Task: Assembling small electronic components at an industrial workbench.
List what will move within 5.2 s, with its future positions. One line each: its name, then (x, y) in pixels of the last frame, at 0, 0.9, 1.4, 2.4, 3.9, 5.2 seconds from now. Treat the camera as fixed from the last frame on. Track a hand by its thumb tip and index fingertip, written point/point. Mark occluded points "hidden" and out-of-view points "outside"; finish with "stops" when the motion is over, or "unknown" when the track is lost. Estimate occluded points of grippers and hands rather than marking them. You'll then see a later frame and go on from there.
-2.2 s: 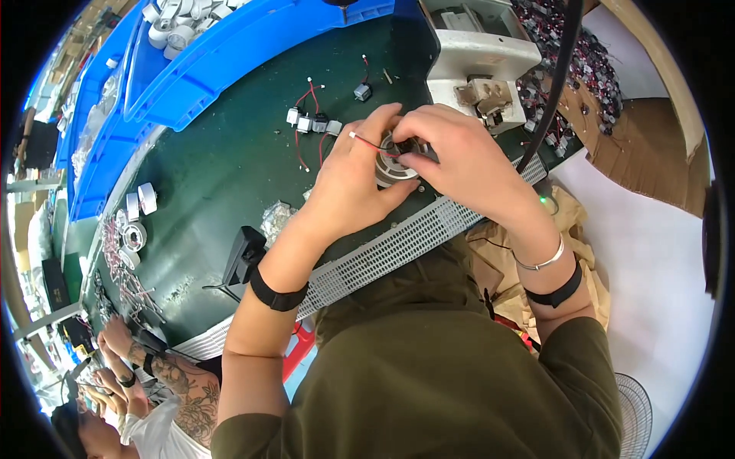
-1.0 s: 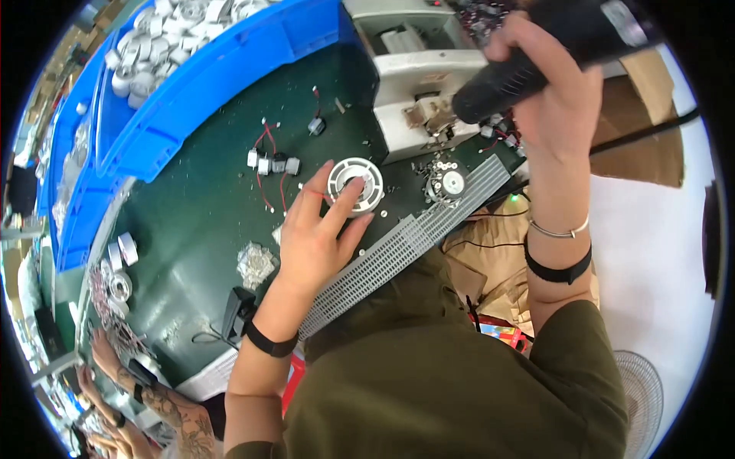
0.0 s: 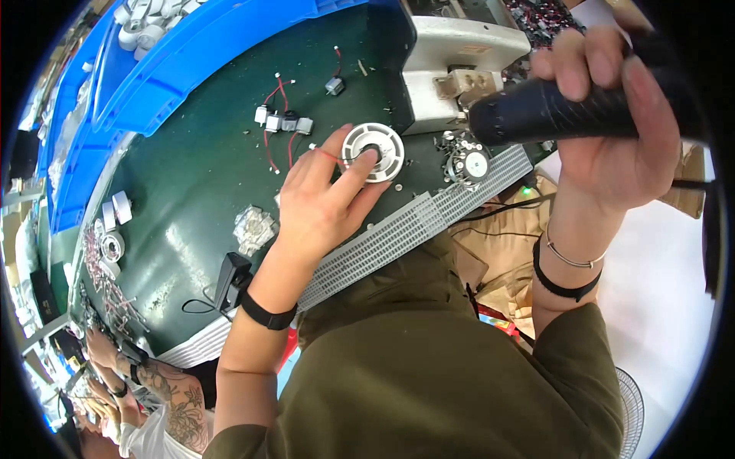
black electric screwdriver: (591, 109) (510, 69) (521, 96) (520, 141) (511, 121) (508, 132)
left hand: (372, 183)/(369, 153) (380, 182)/(373, 158) (371, 200)/(358, 164) (387, 190)/(375, 180) (396, 165)/(383, 156) (397, 177)/(377, 168)
right hand: (636, 91)/(608, 10) (433, 43)/outside (580, 18)/outside (622, 88)/outside (629, 86)/outside (646, 104)/outside

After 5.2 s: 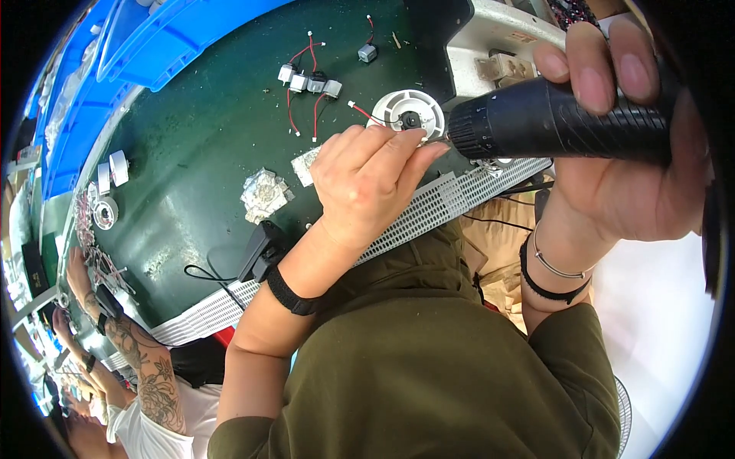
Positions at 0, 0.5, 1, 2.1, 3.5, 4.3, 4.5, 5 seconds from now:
black electric screwdriver: (571, 119) (574, 123) (569, 84) (554, 61) outside outside stops
round white plastic housing: (410, 117) (410, 117) (408, 119) (410, 120) (121, 150) stops
small motor with red wire: (410, 119) (410, 119) (407, 119) (409, 121) (121, 151) stops
small motor with red wire: (367, 53) (367, 53) (367, 53) (367, 53) hidden (393, 125) (406, 137) (445, 118)
left hand: (434, 151)/(416, 138) (438, 146)/(420, 134) (428, 161)/(409, 126) (418, 158)/(417, 129) (367, 57)/(347, 45) outside outside (187, 5)/outside

